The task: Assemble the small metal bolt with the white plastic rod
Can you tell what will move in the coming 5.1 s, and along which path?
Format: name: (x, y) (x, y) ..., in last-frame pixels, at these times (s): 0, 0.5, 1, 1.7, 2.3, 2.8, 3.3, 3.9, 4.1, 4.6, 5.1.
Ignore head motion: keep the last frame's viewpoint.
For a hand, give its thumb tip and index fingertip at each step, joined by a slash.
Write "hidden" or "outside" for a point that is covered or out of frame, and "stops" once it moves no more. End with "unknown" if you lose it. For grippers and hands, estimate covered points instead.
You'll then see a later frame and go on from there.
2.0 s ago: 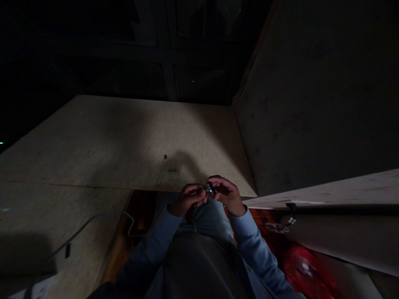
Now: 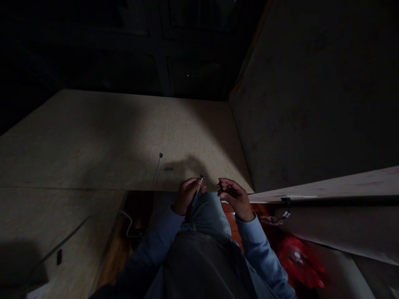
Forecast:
metal razor handle: (198, 190) (199, 177) (197, 174) (193, 173) stops
black razor cartridge: (220, 186) (224, 183) (224, 179) (221, 178) (208, 177) (207, 179) (195, 176) (193, 182) (190, 184) (194, 186) (196, 187)
white toothbrush with dark bristles: (158, 169) (158, 169) (158, 169) (158, 169) (157, 167) (156, 170) (182, 182) (181, 195) (177, 190) (180, 194) (183, 199)
left hand: (203, 180)/(204, 182) (202, 170)/(201, 173) (201, 168)/(201, 172) (194, 167)/(193, 173) (158, 172)/(156, 169) (156, 175)/(157, 171) (178, 185)/(185, 177) (175, 201)/(185, 191) (173, 196)/(180, 186) (176, 201)/(182, 188) (178, 206)/(186, 194)
right hand: (219, 196)/(220, 181) (222, 192)/(225, 179) (221, 186)/(225, 175) (219, 183)/(221, 171) (207, 183)/(209, 173) (207, 186)/(208, 176) (192, 183)/(194, 171) (190, 189)/(193, 175) (188, 194)/(190, 176) (192, 195)/(193, 177) (194, 199)/(195, 180)

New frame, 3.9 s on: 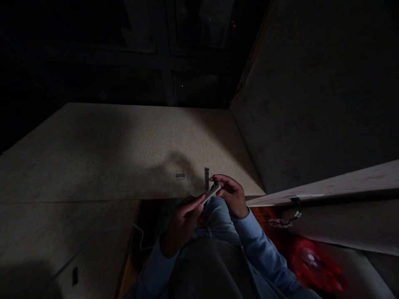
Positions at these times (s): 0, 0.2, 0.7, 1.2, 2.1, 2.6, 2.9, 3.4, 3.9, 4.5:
black razor cartridge: (216, 184) (214, 187) (218, 188) (221, 189) (218, 188) (213, 186) (210, 182) (206, 186) (204, 190) (201, 194)
white toothbrush with dark bristles: (206, 198) (201, 194) (205, 196) (210, 201) (207, 203) (200, 191) (195, 187) (192, 190) (191, 194) (187, 187)
left hand: (203, 204)/(208, 194) (199, 199)/(202, 190) (202, 204)/(206, 191) (206, 208)/(211, 196) (203, 209)/(207, 199) (196, 197)/(200, 187) (192, 193)/(195, 185) (205, 188)/(201, 201) (202, 190)/(199, 203) (196, 183)/(194, 198)
right hand: (216, 192)/(214, 178) (214, 196)/(211, 179) (219, 197)/(214, 180) (223, 200)/(217, 183) (220, 199)/(215, 184) (212, 196)/(211, 181) (211, 191)/(209, 176) (201, 197)/(204, 183) (204, 193)/(203, 189) (203, 199)/(202, 191)

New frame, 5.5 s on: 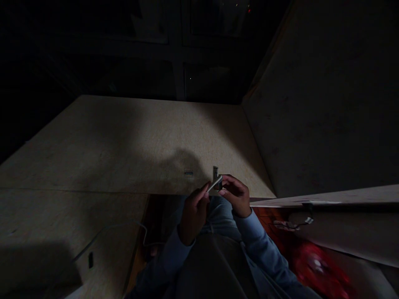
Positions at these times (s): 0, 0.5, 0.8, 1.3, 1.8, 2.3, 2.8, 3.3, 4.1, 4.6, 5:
black razor cartridge: (219, 184) (220, 186) (222, 184) (222, 185) (225, 179) (229, 181) (245, 188) (240, 191) (239, 197) (235, 196) (235, 196)
white toothbrush with dark bristles: (209, 189) (208, 189) (210, 190) (208, 189) (215, 192) (218, 189) (220, 189) (223, 191) (228, 195) (220, 188) (225, 187)
left hand: (208, 193)/(211, 184) (206, 193)/(210, 185) (208, 195)/(212, 185) (206, 194)/(210, 185) (215, 196)/(218, 187) (218, 193)/(220, 186) (220, 191)/(224, 187) (232, 193)/(227, 204) (238, 197)/(232, 206) (229, 188)/(228, 198) (236, 189)/(235, 196)
right hand: (218, 192)/(220, 178) (220, 194)/(220, 179) (223, 190)/(222, 176) (224, 192)/(220, 178) (230, 187)/(222, 174) (234, 185)/(224, 173) (252, 193)/(241, 180) (237, 199)/(240, 184) (237, 206)/(240, 191) (242, 201)/(241, 201) (238, 204)/(236, 191)

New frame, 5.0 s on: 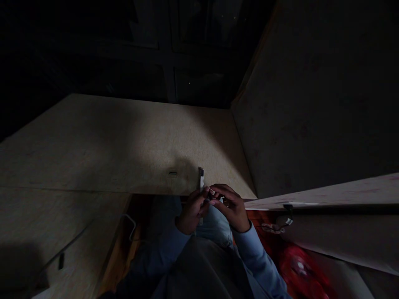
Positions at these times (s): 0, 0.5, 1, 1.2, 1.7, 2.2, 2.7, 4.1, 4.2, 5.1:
black razor cartridge: (209, 195) (209, 189) (214, 186) (218, 185) (228, 188) (226, 191) (237, 184) (248, 181) stops
white toothbrush with dark bristles: (202, 187) (196, 183) (201, 182) (206, 183) (217, 184) (219, 187) (216, 195) (203, 192) (201, 192) (192, 191)
left hand: (210, 188)/(212, 195) (206, 181)/(208, 187) (210, 183)/(210, 184) (214, 185)/(214, 187) (225, 186)/(223, 194) (227, 188)/(226, 193) (222, 192)/(223, 194) (207, 186)/(209, 187) (205, 187)/(208, 187) (194, 194)/(198, 191)
right hand: (211, 202)/(210, 190) (212, 194)/(208, 189) (219, 190)/(216, 187) (223, 190)/(220, 186) (232, 194)/(229, 190) (225, 197)/(223, 186) (236, 186)/(236, 179) (227, 206)/(225, 200) (221, 203)/(220, 198) (194, 194)/(193, 192)

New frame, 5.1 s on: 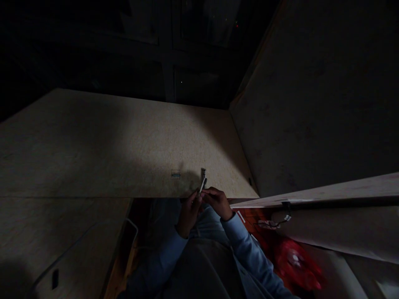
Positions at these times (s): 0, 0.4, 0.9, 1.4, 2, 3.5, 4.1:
metal razor handle: (203, 177) (203, 177) (203, 177) (203, 177) (203, 177) (195, 183) (194, 183)
white toothbrush with dark bristles: (200, 193) (203, 194) (236, 176) (235, 176) (236, 176) (236, 179) (236, 179)
left hand: (202, 195)/(203, 192) (207, 201)/(203, 191) (207, 206)/(203, 198) (207, 208)/(205, 204) (206, 205)/(204, 203) (197, 178)/(199, 177) (196, 179)/(196, 175)
right hand: (201, 195)/(199, 194) (202, 197)/(201, 198) (235, 173)/(234, 176) (234, 172)/(236, 173) (237, 176)/(236, 174) (212, 191)/(208, 191) (213, 188)/(212, 185)

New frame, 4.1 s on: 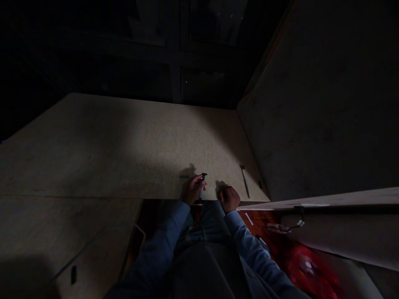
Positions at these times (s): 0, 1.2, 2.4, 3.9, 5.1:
metal razor handle: (202, 185) (202, 182) (206, 185) (218, 198) (218, 198)
razor cartridge in clear cover: (184, 175) (184, 175) (184, 175) hidden (194, 177)
left hand: (205, 181)/(204, 176) (205, 181)/(203, 177) (208, 185)/(209, 181) (192, 179)/(195, 177) (193, 177)/(192, 174)

